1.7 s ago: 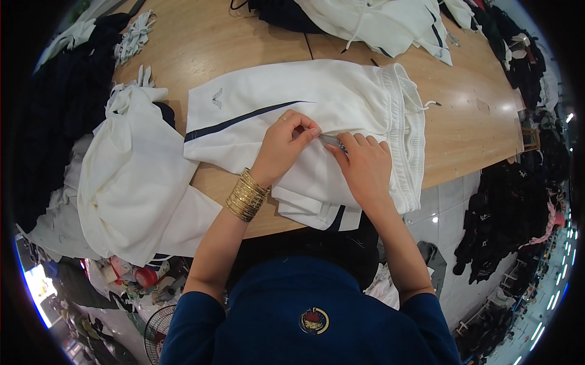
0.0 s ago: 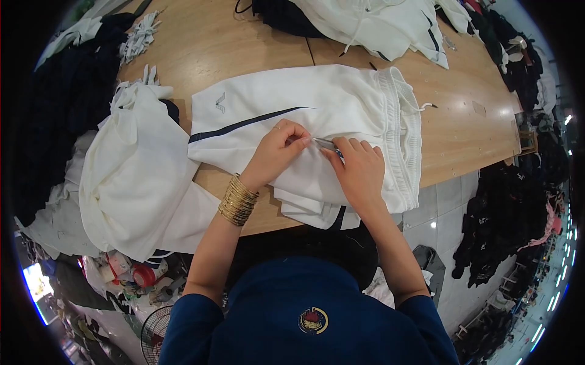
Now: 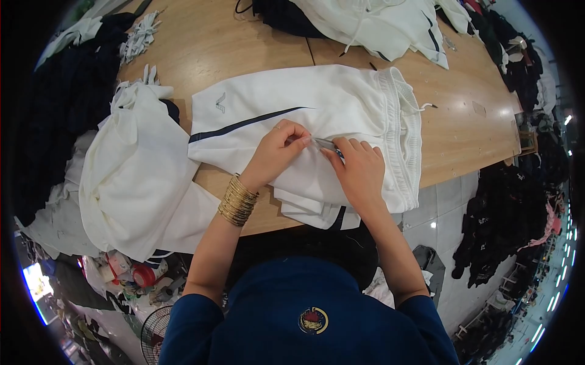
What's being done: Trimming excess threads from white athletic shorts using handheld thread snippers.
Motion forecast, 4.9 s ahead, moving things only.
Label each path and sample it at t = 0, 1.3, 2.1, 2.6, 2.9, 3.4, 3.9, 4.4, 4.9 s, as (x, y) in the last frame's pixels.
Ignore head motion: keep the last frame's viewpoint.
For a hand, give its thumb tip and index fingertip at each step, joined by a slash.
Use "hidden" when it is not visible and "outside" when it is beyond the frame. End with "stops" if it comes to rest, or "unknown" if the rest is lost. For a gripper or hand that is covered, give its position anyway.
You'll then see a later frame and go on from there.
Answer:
blue-handled thread snippers: (333, 148) (369, 154) (329, 148) (331, 151) (329, 151) (331, 152) (325, 150) (330, 152) (323, 144)
left hand: (305, 139)/(305, 137) (307, 141)/(304, 138) (296, 137)/(294, 136) (302, 141)/(300, 138) (301, 141)/(299, 138) (303, 144)/(301, 140) (300, 142)/(297, 140) (296, 139)/(293, 136) (293, 133)/(289, 132)
right hand: (327, 150)/(338, 145) (355, 158)/(371, 147) (322, 151)/(336, 148) (325, 155)/(338, 150) (324, 154)/(337, 152) (326, 156)/(339, 153) (321, 155)/(333, 149) (325, 159)/(337, 155) (319, 150)/(334, 147)

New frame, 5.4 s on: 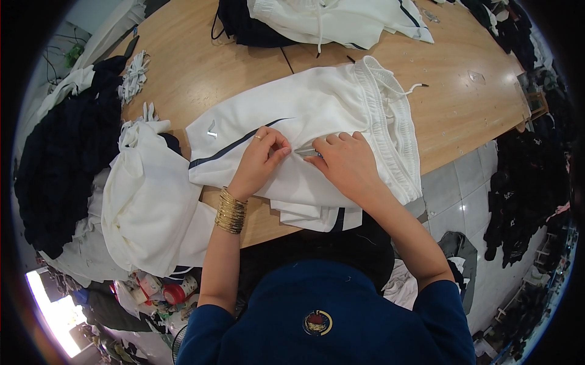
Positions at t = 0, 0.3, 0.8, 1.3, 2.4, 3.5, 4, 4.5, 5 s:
white athletic shorts with navy side stripe: (307, 139) (307, 139) (318, 137) (319, 135) (323, 136) (330, 140) stops
blue-handled thread snippers: (314, 152) (309, 152) (410, 97) (400, 141) (389, 126) (422, 156) (415, 142) (420, 153) (397, 157)
left hand: (287, 150)/(285, 148) (286, 150)/(284, 149) (374, 209)/(371, 208) (363, 126)/(363, 119) (351, 106)/(350, 109) (394, 139)/(398, 133) (396, 142)/(398, 133) (385, 121)/(380, 128) (381, 147)/(384, 139)
right hand: (312, 159)/(323, 152) (308, 158)/(320, 152) (390, 99)/(403, 98) (389, 138)/(394, 137) (385, 126)/(394, 125) (412, 154)/(414, 147) (402, 142)/(398, 143) (407, 146)/(406, 143) (395, 155)/(400, 152)

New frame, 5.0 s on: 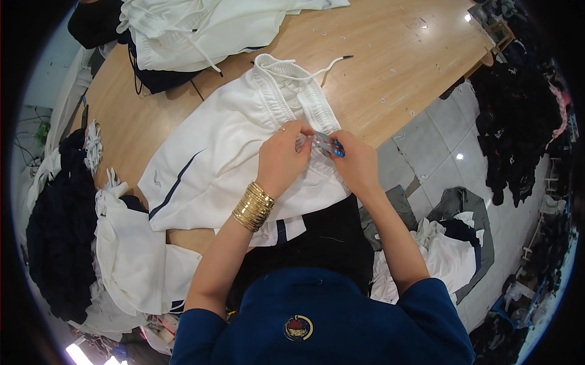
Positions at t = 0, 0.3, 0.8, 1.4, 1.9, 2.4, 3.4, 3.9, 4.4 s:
white athletic shorts with navy side stripe: (251, 155) (250, 156) (251, 158) (252, 158) (251, 158) (254, 161) (219, 201) (208, 213) (211, 210)
blue-handled thread snippers: (333, 145) (341, 143) (336, 160) (347, 152) (338, 152) (378, 135) (304, 189) (248, 220) (261, 233)
left hand: (308, 142)/(308, 133) (317, 142)/(314, 134) (321, 149)/(321, 142) (304, 135)/(308, 146) (306, 138)/(307, 151) (316, 125)/(306, 117) (205, 225)/(189, 210) (216, 236)/(191, 204) (232, 228)/(211, 206)
right hand: (329, 145)/(334, 138) (323, 146)/(326, 143) (315, 166)/(320, 159) (336, 157)/(349, 148) (331, 157)/(342, 148) (356, 135)/(368, 128) (294, 189)/(287, 177) (239, 225)/(236, 216) (246, 238)/(246, 232)

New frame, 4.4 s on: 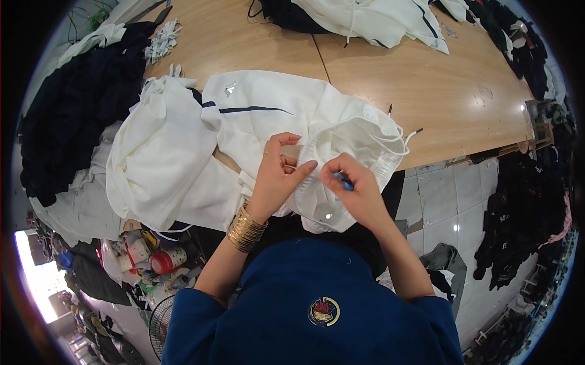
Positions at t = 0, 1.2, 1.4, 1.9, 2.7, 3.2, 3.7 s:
white athletic shorts with navy side stripe: (300, 140) (313, 142) (310, 141) (312, 139) (306, 146) (312, 148) (353, 138)
blue-handled thread snippers: (343, 179) (366, 181) (398, 167) (363, 174) (459, 197) (401, 173) (486, 117)
left hand: (308, 166)/(296, 138) (330, 172)/(320, 135) (324, 167)/(318, 135) (334, 169)/(331, 135) (287, 128)/(293, 125) (341, 137)/(344, 129) (256, 60)/(264, 71)
right hand: (324, 179)/(327, 173) (353, 185)/(365, 168) (388, 179)/(381, 165) (342, 172)/(348, 164) (440, 197)/(439, 200) (388, 167)/(402, 150) (464, 124)/(462, 113)

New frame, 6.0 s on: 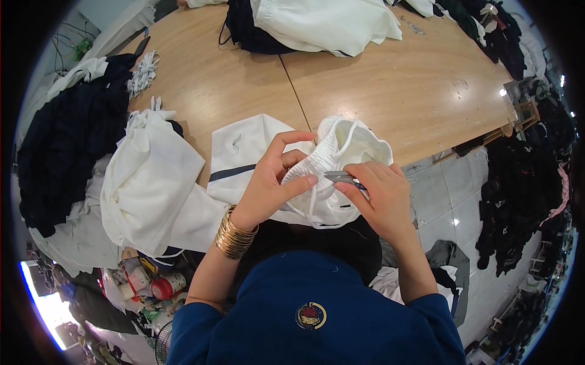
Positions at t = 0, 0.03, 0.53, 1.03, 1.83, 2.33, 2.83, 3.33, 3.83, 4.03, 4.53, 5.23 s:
white athletic shorts with navy side stripe: (297, 169) (297, 169) (296, 169) (297, 168) (341, 158) (376, 155) (347, 124) (333, 137) (330, 129) (331, 126) (316, 126) (365, 20)
blue-handled thread snippers: (348, 179) (348, 179) (352, 181) (367, 181) (481, 105) (544, 106) (537, 97) (546, 98) (539, 96) (536, 90) (533, 76) hidden
left hand: (315, 181)/(309, 137) (316, 182)/(310, 137) (314, 183)/(309, 135) (314, 186)/(310, 138) (297, 111)/(306, 82) (352, 68)/(355, 53) (192, 27)/(229, 32) (151, 42)/(191, 44) (131, 43)/(165, 43) (133, 39)/(164, 39) (126, 27)/(163, 25) unknown
right hand: (341, 186)/(352, 173) (340, 187)/(351, 174) (341, 187)/(352, 176) (345, 182)/(354, 171) (435, 106)/(423, 91) (497, 123)/(488, 58) (527, 110)/(519, 101) (533, 115)/(520, 97) (527, 114)/(520, 101) (525, 113)/(518, 97) (525, 97)/(512, 64) unknown

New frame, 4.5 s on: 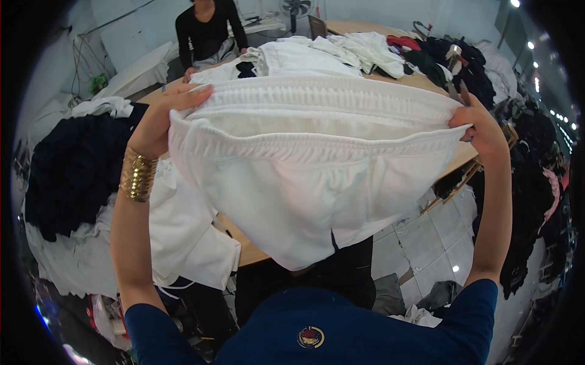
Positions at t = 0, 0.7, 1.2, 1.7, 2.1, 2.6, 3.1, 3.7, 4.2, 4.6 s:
white athletic shorts with navy side stripe: (311, 169) (336, 101) (287, 187) (285, 183) (280, 192) (279, 194) (288, 188) (295, 191) (276, 201) (279, 197)
blue-handled thread snippers: (460, 99) (483, 23) (402, 195) (342, 222) (340, 248) (324, 219) (362, 226) (386, 225) (378, 220) (353, 227)
left hand: (202, 88)/(219, 95) (232, 26)/(242, 30) (197, 179)/(201, 169) (307, 213)/(308, 205) (302, 212)/(308, 211) (302, 214)/(308, 213) (325, 195)/(327, 193) (285, 173)/(290, 170) (248, 200)/(249, 190) (250, 199)/(253, 194)
right hand: (454, 118)/(444, 99) (459, 31)/(455, 24) (383, 194)/(384, 190) (339, 218)/(337, 211) (341, 246)/(335, 233) (327, 220)/(328, 207) (348, 225)/(355, 224) (380, 213)/(382, 217) (361, 216)/(364, 212) (344, 227)/(343, 221)

